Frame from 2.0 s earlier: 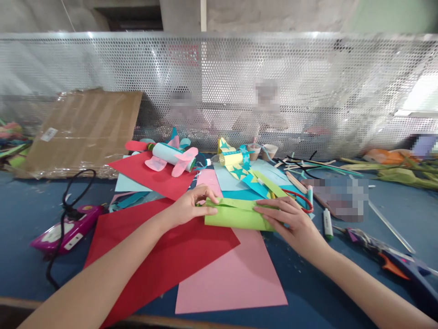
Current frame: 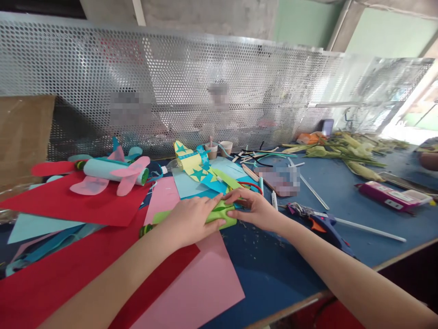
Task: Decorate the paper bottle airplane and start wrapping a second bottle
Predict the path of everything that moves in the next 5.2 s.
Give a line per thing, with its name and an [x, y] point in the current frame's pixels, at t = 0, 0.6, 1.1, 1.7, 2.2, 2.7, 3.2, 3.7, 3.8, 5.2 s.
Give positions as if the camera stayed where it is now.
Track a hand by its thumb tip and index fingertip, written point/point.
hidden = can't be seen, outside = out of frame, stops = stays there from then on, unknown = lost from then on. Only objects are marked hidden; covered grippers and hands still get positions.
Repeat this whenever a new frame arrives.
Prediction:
lime green paper sheet: [219, 216] [221, 217] [221, 216] [199, 222] [196, 222] [197, 222] [197, 223] [193, 228] [193, 230] [179, 236]
lime green paper strip: [226, 179] [226, 179] [226, 179] [226, 179] [226, 179] [225, 180] [202, 184] [187, 211] [182, 221] [168, 223]
left hand: [225, 220]/[222, 197] [226, 220]/[221, 197] [226, 221]/[222, 198] [192, 224]/[199, 213] [174, 231]/[178, 215] [174, 226]/[178, 214] [175, 229]/[179, 216] [175, 230]/[178, 216] [175, 233]/[179, 215] [176, 233]/[170, 220]
right hand: [228, 214]/[228, 208] [230, 211]/[227, 206] [227, 214]/[225, 207] [226, 214]/[221, 210] [226, 212]/[221, 207] [233, 186]/[237, 184] [212, 173]/[217, 184] [210, 204]/[205, 201] [210, 205]/[202, 204] [191, 221]/[178, 220]

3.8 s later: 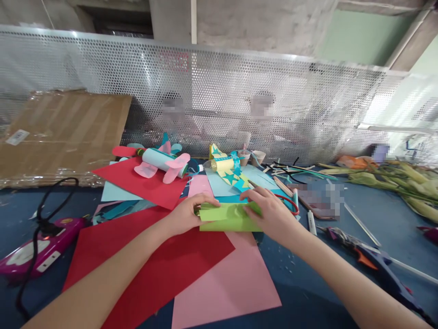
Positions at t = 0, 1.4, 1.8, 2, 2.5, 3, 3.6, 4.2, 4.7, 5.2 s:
lime green paper sheet: [231, 223] [220, 225] [219, 226] [216, 224] [216, 224] [229, 218] [235, 216] [234, 215] [234, 231] [234, 225]
lime green paper strip: [222, 213] [214, 211] [213, 210] [263, 208] [265, 208] [230, 206] [237, 206] hidden hidden hidden
green plastic bottle: hidden hidden hidden hidden hidden hidden hidden [226, 206] [234, 213] [235, 209]
left hand: [217, 222]/[219, 207] [219, 221]/[212, 209] [218, 221]/[213, 207] [217, 219]/[216, 202] [218, 215]/[212, 208] [214, 204]/[209, 208] [215, 203]/[209, 207] [219, 222]/[216, 199] [218, 239]/[215, 185] [214, 216]/[208, 181]
right hand: [248, 205]/[240, 202] [234, 214]/[220, 210] [232, 220]/[219, 209] [228, 222]/[219, 207] [227, 222]/[219, 207] [250, 209]/[239, 202] [259, 226]/[251, 198] [257, 215]/[250, 203] [255, 230]/[250, 198] [256, 229]/[257, 187]

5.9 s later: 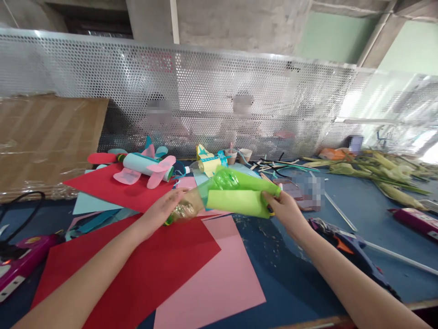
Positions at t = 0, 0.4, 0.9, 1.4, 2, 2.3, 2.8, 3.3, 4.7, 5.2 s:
lime green paper sheet: [241, 198] [321, 157] [227, 208] [227, 213] [221, 213] [224, 210] [228, 207] [220, 189] [227, 231] [236, 246]
lime green paper strip: hidden [262, 167] hidden hidden [205, 243] [216, 246] [269, 186] [244, 269] [288, 277] [306, 278]
left hand: [184, 190]/[190, 190] [189, 196]/[191, 203] [197, 200]/[201, 188] [204, 207]/[194, 181] [207, 210]/[198, 190] [210, 215]/[204, 201] [215, 215]/[212, 211] [208, 205]/[208, 196] [222, 225]/[223, 226] [222, 232]/[224, 237]
right hand: [260, 193]/[258, 193] [281, 184]/[286, 184] [246, 201]/[243, 202] [251, 197]/[245, 209] [243, 205]/[250, 213] [248, 198]/[259, 211] [254, 194]/[267, 205] [240, 214]/[241, 211] [238, 219]/[240, 221] [238, 215]/[233, 223]

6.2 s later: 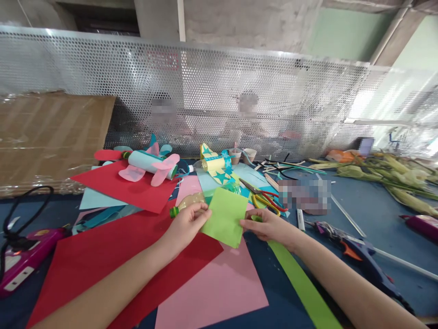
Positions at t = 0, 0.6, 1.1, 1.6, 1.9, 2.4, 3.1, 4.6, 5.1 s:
lime green paper sheet: [225, 217] [235, 225] [234, 241] [229, 227] [238, 249] [236, 244] [230, 241] [193, 162] [185, 166]
lime green paper strip: [298, 280] [293, 273] [279, 282] [289, 264] [214, 254] [211, 260] [220, 245] hidden hidden
green plastic bottle: [200, 200] [200, 200] [200, 200] [200, 200] [200, 200] [200, 200] [200, 200] [200, 200] [218, 199]
left hand: [218, 212]/[215, 213] [223, 222]/[227, 219] [229, 232]/[225, 244] [229, 226]/[226, 217] [235, 234]/[241, 227] [238, 243]/[242, 239] [227, 234]/[225, 243] [195, 142]/[195, 145] [207, 223]/[212, 193]
right hand: [237, 222]/[245, 227] [247, 205]/[237, 209] [231, 228]/[235, 238] [260, 197]/[254, 189] [238, 210]/[238, 208] [244, 208]/[238, 200] [231, 233]/[225, 235] [240, 215]/[234, 210] [237, 217]/[237, 211]

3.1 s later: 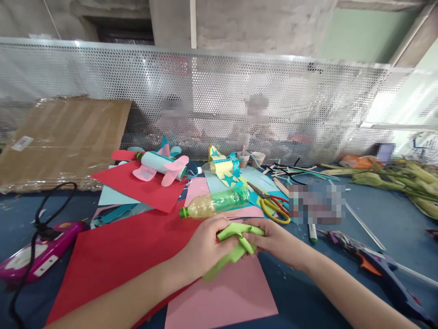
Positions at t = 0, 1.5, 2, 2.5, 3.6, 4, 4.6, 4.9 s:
lime green paper sheet: [239, 244] [202, 163] [195, 167] stops
green plastic bottle: [216, 203] [216, 203] [225, 202] [201, 182] [249, 237] stops
pink paper sheet: [227, 292] [227, 292] [227, 292] [236, 289] [272, 186] [269, 192] [276, 191] [278, 191]
left hand: [237, 237]/[234, 245] [205, 144]/[204, 147] [216, 225]/[221, 194] [199, 205]/[192, 178] [212, 198]/[211, 195] [202, 190]/[201, 193] [201, 190]/[204, 192] [202, 193]/[207, 192]
right hand: [241, 236]/[234, 237] [249, 218]/[243, 213] [245, 220]/[246, 214] [252, 240]/[235, 219] [287, 192]/[291, 188] [286, 192]/[289, 188] [291, 189]/[296, 185] [293, 189]/[297, 185]

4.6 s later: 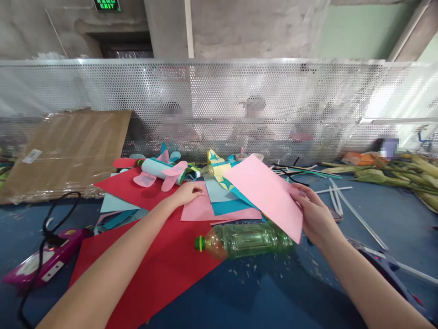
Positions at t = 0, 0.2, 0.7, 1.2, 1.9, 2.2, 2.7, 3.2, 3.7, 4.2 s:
pink paper sheet: [267, 194] [269, 194] [297, 175] [285, 182] [281, 185] [281, 186] [280, 187] [287, 183] [284, 185] [283, 186]
small pink paper scrap: hidden hidden hidden hidden hidden hidden [204, 197] [165, 203] [136, 235] hidden
left hand: [200, 194]/[203, 195] [202, 196]/[206, 196] [206, 195]/[205, 197] [202, 194]/[203, 195] [203, 196]/[209, 200] [200, 198]/[205, 200] [200, 198]/[205, 201] [161, 198]/[160, 203] [165, 206]/[169, 205] [186, 204]/[186, 208]
right hand: [287, 190]/[292, 186] [288, 190]/[292, 186] [307, 188]/[317, 184] [301, 189]/[310, 185] stops

